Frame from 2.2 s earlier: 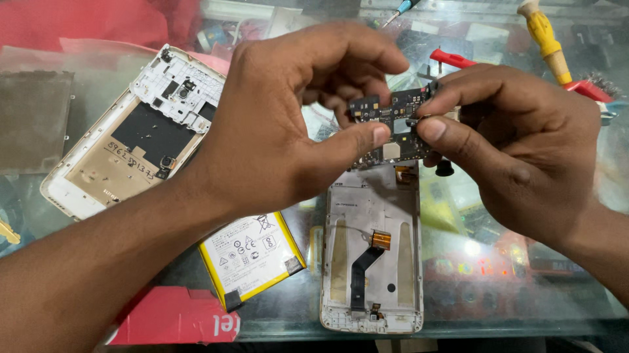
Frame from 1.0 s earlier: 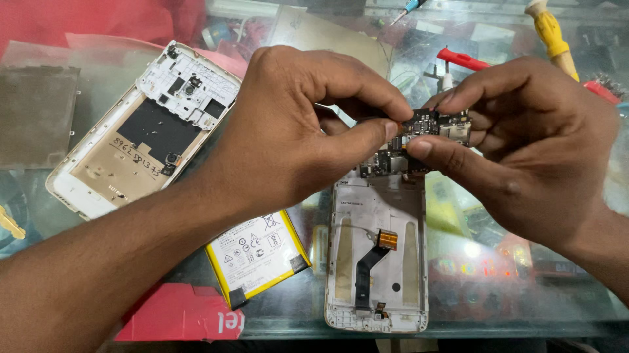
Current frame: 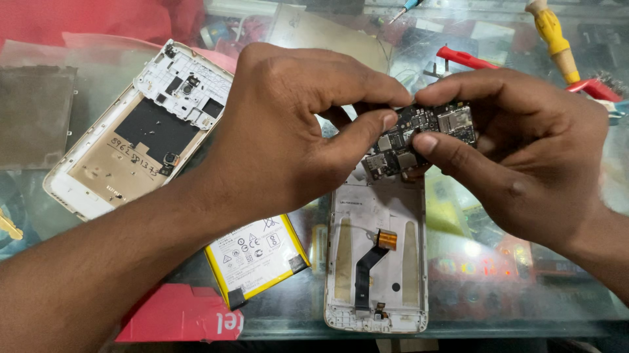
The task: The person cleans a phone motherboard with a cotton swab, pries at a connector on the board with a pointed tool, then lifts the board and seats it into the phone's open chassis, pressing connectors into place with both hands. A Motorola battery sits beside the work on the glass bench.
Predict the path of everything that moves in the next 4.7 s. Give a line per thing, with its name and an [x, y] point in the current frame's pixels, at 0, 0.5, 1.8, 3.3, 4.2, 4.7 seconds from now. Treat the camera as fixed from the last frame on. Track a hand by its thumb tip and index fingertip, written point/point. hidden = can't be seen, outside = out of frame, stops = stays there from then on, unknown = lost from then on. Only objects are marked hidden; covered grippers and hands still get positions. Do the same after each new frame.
black phone motherboard: [419, 138] [417, 138] [414, 135] [411, 141] [407, 142] [411, 125]
left hand: [384, 113]/[403, 99] [384, 113]/[401, 102] [380, 115]/[390, 105] [377, 120]/[381, 85] [376, 126]/[374, 108] [377, 107]/[388, 98]
right hand: [427, 144]/[426, 100] [426, 145]/[424, 97] [423, 155]/[423, 91] [420, 159]/[418, 95] [409, 158]/[422, 97] [420, 150]/[426, 81]

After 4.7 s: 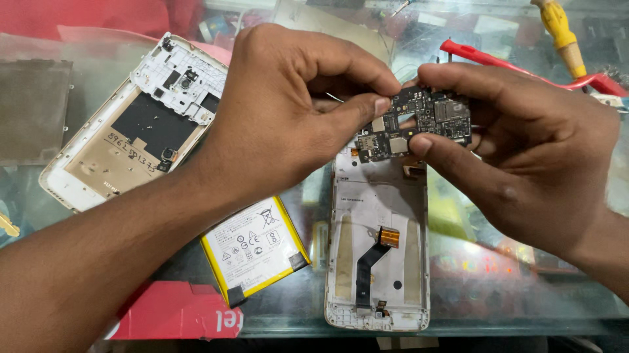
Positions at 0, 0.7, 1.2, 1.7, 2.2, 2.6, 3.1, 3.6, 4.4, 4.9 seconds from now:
left hand: [378, 102]/[390, 93] [382, 99]/[392, 88] [380, 105]/[387, 93] [378, 100]/[386, 95] [371, 107]/[398, 97] [391, 102]/[401, 96] [375, 101]/[390, 90] [375, 97]/[387, 95] [386, 104]/[389, 94] [385, 87]/[382, 80]
right hand: [422, 146]/[429, 75] [416, 140]/[433, 70] [421, 140]/[430, 69] [418, 138]/[430, 72] [422, 143]/[431, 74] [429, 135]/[438, 67] [421, 141]/[427, 77] [419, 140]/[427, 75] [419, 144]/[427, 75] [430, 133]/[441, 63]

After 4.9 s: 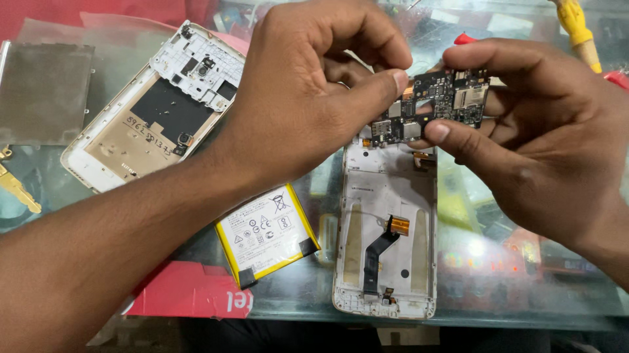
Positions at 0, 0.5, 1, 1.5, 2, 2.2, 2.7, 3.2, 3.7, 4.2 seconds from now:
black phone motherboard: [429, 106] [425, 116] [425, 111] [419, 104] [417, 86] [419, 81] [419, 80] [426, 81] [434, 90] [431, 98]
small camera module with flex connector: [184, 141] [184, 141] [184, 141] [184, 141] [184, 141] [217, 130] [317, 97] [456, 51] [453, 82] [451, 98]
left hand: [399, 79]/[395, 72] [392, 89]/[398, 86] [407, 95]/[399, 64] [393, 57]/[384, 54] unknown
right hand: [441, 127]/[455, 58] [438, 134]/[453, 76] [435, 136]/[457, 66] [435, 129]/[453, 57] [436, 108]/[454, 43] [431, 102]/[450, 35] [430, 98]/[449, 34] [436, 99]/[446, 52] [441, 105]/[441, 55] [442, 113]/[438, 86]

